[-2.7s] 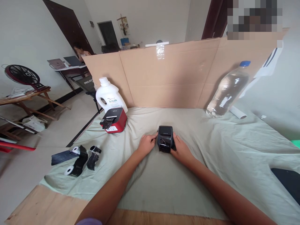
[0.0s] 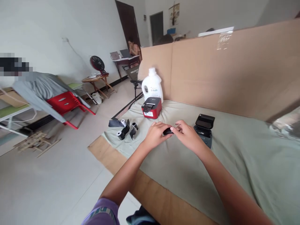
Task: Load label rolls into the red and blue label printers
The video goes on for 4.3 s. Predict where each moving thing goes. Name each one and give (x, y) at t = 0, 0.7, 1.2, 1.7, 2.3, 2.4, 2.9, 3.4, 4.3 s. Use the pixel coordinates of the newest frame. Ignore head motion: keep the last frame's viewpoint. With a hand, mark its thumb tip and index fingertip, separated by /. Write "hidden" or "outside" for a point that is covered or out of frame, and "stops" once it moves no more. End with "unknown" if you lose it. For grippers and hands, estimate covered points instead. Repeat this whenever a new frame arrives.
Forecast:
dark blue label printer: (204, 133) (204, 133) (204, 133) (206, 136) (202, 135) (202, 136) (202, 136) (201, 139) (214, 137)
black label roll with white core: (168, 131) (142, 129) (145, 134) stops
black label roll with white core: (134, 129) (134, 129) (134, 121) (202, 130) (201, 134) (201, 134) (202, 135) hidden hidden
left hand: (171, 135)/(171, 128) (146, 131)/(142, 126) (139, 123)/(138, 118) (206, 137)/(202, 124) (201, 148)/(204, 140) (201, 148)/(204, 140) (201, 148)/(204, 141) (200, 147)/(202, 142) (216, 153)/(218, 139)
right hand: (172, 128)/(174, 126) (173, 132)/(173, 128) (176, 129)/(175, 127) (208, 126)/(205, 122) (206, 131)/(203, 129) (206, 132)/(204, 130) (210, 125)/(210, 121) (207, 134)/(210, 131) (224, 134)/(220, 130)

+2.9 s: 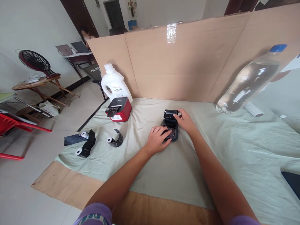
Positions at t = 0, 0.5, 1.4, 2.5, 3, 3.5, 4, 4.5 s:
dark blue label printer: (171, 127) (171, 129) (180, 125) (248, 127) stops
red and black label printer: (120, 109) (120, 109) (120, 109) (120, 109) (119, 110) (120, 111) (162, 124) (170, 127)
left hand: (170, 139)/(172, 131) (170, 138)/(171, 133) (183, 139)/(182, 127) (212, 135)/(216, 124) (107, 109)/(110, 111) (111, 109)/(114, 107) (152, 129)/(150, 118) (162, 135)/(157, 121)
right hand: (175, 115)/(175, 111) (174, 124)/(176, 120) (185, 122)/(183, 118) (258, 121)/(273, 114) (131, 124)/(132, 112) (119, 120)/(129, 103) (163, 138)/(177, 120) (168, 141)/(185, 123)

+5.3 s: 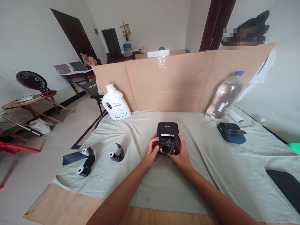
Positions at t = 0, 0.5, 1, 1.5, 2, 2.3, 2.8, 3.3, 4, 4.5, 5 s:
black label roll with white core: hidden hidden (167, 137) (167, 133) (166, 131) (165, 135) (163, 134) (162, 135) (149, 133) (111, 138) (109, 138)
left hand: (158, 145)/(159, 140) (155, 141)/(158, 141) (156, 146)/(159, 140) (156, 145)/(159, 139) (155, 145)/(159, 139) (153, 134)/(156, 132) (162, 136)/(161, 128) (159, 137)/(161, 128) (148, 135)/(147, 131) (114, 134)/(110, 135) (104, 147)/(104, 140)
right hand: (167, 150)/(178, 134) (168, 150)/(178, 133) (168, 149)/(181, 133) (170, 130)/(167, 130) (167, 133)/(167, 133) (167, 135)/(162, 128) (170, 137)/(165, 124) (168, 134)/(164, 123) (157, 138)/(155, 132) (135, 173)/(131, 169) (136, 171)/(132, 166)

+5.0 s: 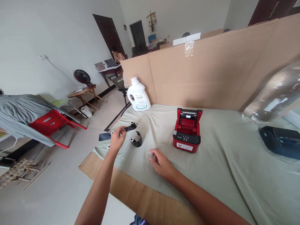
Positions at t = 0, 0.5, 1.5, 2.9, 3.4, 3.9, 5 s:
black label roll with white core: (136, 141) (143, 138) (184, 131) hidden hidden hidden hidden
left hand: (126, 133)/(127, 127) (143, 140)/(143, 135) (189, 139)/(179, 127) (188, 143)/(189, 143) (183, 142)/(184, 141) (176, 132)/(179, 131) (134, 127)/(133, 122)
right hand: (151, 158)/(149, 154) (157, 148)/(154, 145) (189, 128)/(187, 128) (197, 130)/(199, 121) stops

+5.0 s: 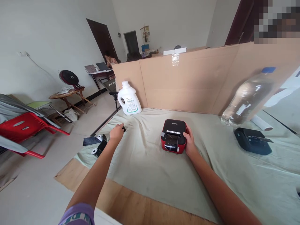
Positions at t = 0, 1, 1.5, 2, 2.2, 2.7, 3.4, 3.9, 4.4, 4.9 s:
dark blue label printer: (252, 141) (252, 141) (252, 141) (252, 141) (252, 141) (252, 141) (207, 135) (180, 131) (176, 133) (175, 135)
red and black label printer: (174, 136) (175, 135) (131, 116) (130, 118) stops
black label roll with white core: (123, 129) (115, 145) stops
left hand: (123, 130)/(123, 125) (164, 131)/(166, 128) (122, 113)/(122, 114) (120, 113)/(121, 113) (130, 116)/(132, 112) (181, 165)/(185, 153) (182, 166)/(185, 154) (182, 172)/(185, 158) stops
right hand: (183, 132)/(185, 124) (172, 149)/(177, 130) unknown

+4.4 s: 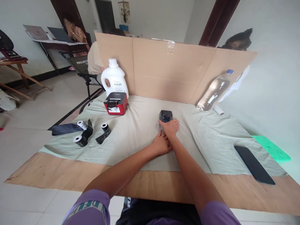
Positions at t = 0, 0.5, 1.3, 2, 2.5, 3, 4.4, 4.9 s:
left hand: (174, 146)/(175, 138) (175, 146)/(176, 137) (175, 145)/(176, 137) (175, 146)/(176, 137) (173, 143)/(175, 142) (159, 115)/(161, 112) (160, 116)/(161, 112) (164, 109)/(161, 113)
right hand: (160, 121)/(172, 120) (162, 127)/(171, 121) (168, 126)/(169, 122) stops

